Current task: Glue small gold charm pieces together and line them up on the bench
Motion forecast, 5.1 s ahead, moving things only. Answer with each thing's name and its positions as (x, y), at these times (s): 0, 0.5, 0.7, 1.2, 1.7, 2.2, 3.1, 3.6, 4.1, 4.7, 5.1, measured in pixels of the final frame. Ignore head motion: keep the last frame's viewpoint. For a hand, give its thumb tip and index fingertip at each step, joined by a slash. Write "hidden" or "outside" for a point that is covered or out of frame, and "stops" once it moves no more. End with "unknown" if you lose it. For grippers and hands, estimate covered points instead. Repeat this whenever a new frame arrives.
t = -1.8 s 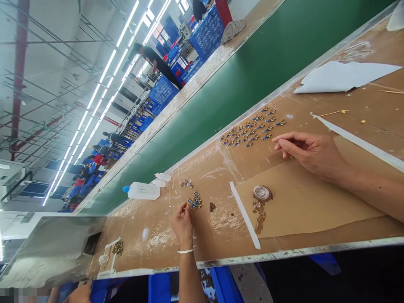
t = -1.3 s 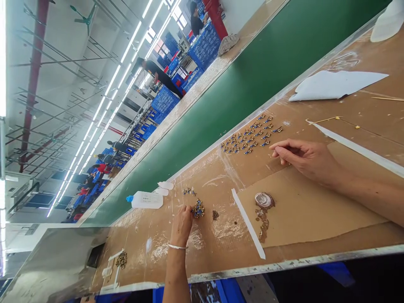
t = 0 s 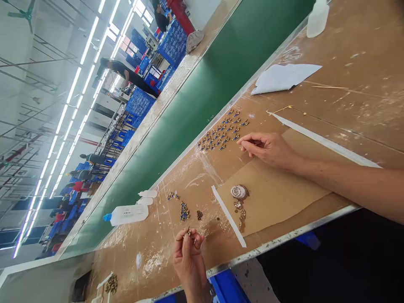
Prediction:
small dark gold charm cap: (218, 219) (218, 219) (218, 219) (218, 219) (218, 219) (218, 219) (217, 218) (216, 218) (215, 218) (228, 201) (233, 195)
gold and blue charm: (189, 232) (217, 203) (226, 192) (233, 184) (234, 182) (208, 221) (217, 217) (215, 217) (214, 217) (227, 202) (233, 194)
left hand: (187, 238)/(185, 233) (216, 208)/(211, 205) (227, 196)/(225, 195) (232, 188)/(233, 187) (234, 187)/(233, 186) (209, 222)/(205, 224) (218, 219)/(215, 222) unknown
right hand: (242, 144)/(238, 148) (242, 142)/(238, 146) (243, 144)/(238, 148) (242, 144)/(239, 150) (242, 143)/(238, 149) (242, 147)/(239, 152) (243, 147)/(239, 154) (242, 147)/(239, 153) (243, 145)/(239, 152) (240, 193)/(235, 196) (242, 190)/(236, 193)

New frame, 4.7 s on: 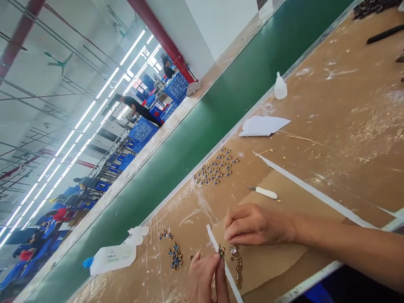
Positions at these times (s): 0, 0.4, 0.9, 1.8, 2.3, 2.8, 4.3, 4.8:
small dark gold charm cap: (223, 249) (227, 242) (207, 219) hidden hidden hidden hidden hidden
gold and blue charm: (221, 252) (226, 244) (204, 221) hidden hidden hidden hidden hidden
left hand: (218, 262)/(219, 260) (223, 253)/(226, 251) (202, 227)/(199, 224) (189, 207)/(191, 208) (189, 275)/(194, 272) (191, 274)/(195, 271) outside outside
right hand: (233, 243)/(228, 245) (234, 241)/(229, 243) (232, 216)/(224, 214) (232, 201)/(227, 202) (231, 204)/(228, 206) stops

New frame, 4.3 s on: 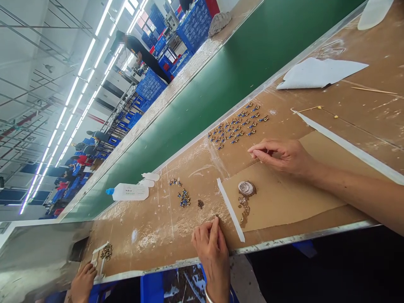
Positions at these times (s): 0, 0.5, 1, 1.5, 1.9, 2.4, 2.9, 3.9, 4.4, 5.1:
gold and blue charm: hidden hidden hidden hidden (180, 195) (172, 208) (175, 212) (187, 225) (199, 219) (214, 221)
left hand: (108, 248)/(105, 237) (106, 255)/(104, 255) (116, 245)/(120, 235) (177, 199)/(180, 196) (176, 200)/(180, 200) (172, 211)/(174, 210) (172, 215)/(170, 219) (184, 224)/(186, 226) (196, 223)/(195, 218) (210, 227)/(207, 223)

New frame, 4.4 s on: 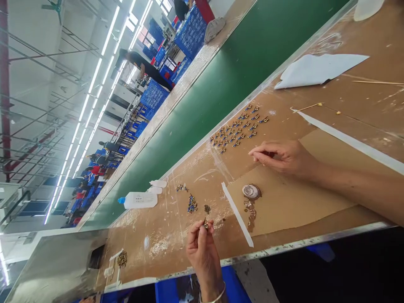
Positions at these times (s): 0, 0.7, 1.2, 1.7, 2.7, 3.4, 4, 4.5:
gold and blue charm: (206, 225) (220, 227) (223, 224) (234, 193) (245, 181) (237, 187) (221, 219) (222, 219)
left hand: (203, 229)/(201, 224) (217, 233)/(213, 229) (220, 231)/(216, 225) (237, 198)/(229, 194) (247, 185)/(245, 186) (239, 192)/(234, 192) (221, 222)/(218, 224) (223, 222)/(218, 224)

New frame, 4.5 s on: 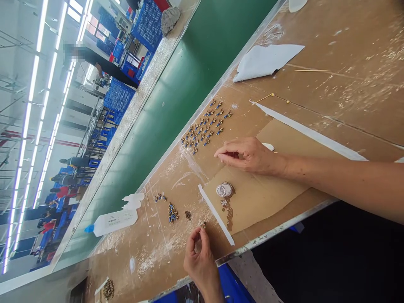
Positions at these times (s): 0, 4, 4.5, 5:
small dark gold charm cap: (205, 223) (248, 293) (242, 276) hidden
gold and blue charm: (203, 226) (244, 300) (240, 282) hidden
right hand: (221, 156)/(219, 162) (258, 285)/(246, 289) (251, 280)/(246, 277) (239, 188)/(235, 189)

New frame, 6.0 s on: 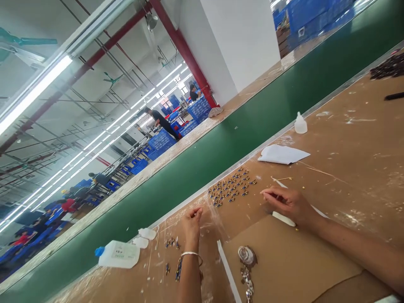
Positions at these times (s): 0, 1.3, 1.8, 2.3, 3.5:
small dark gold charm cap: hidden hidden hidden (215, 291) (218, 300)
left hand: (203, 210)/(203, 211) (199, 283)/(204, 282) (198, 285)/(199, 285) (214, 292)/(214, 298) outside

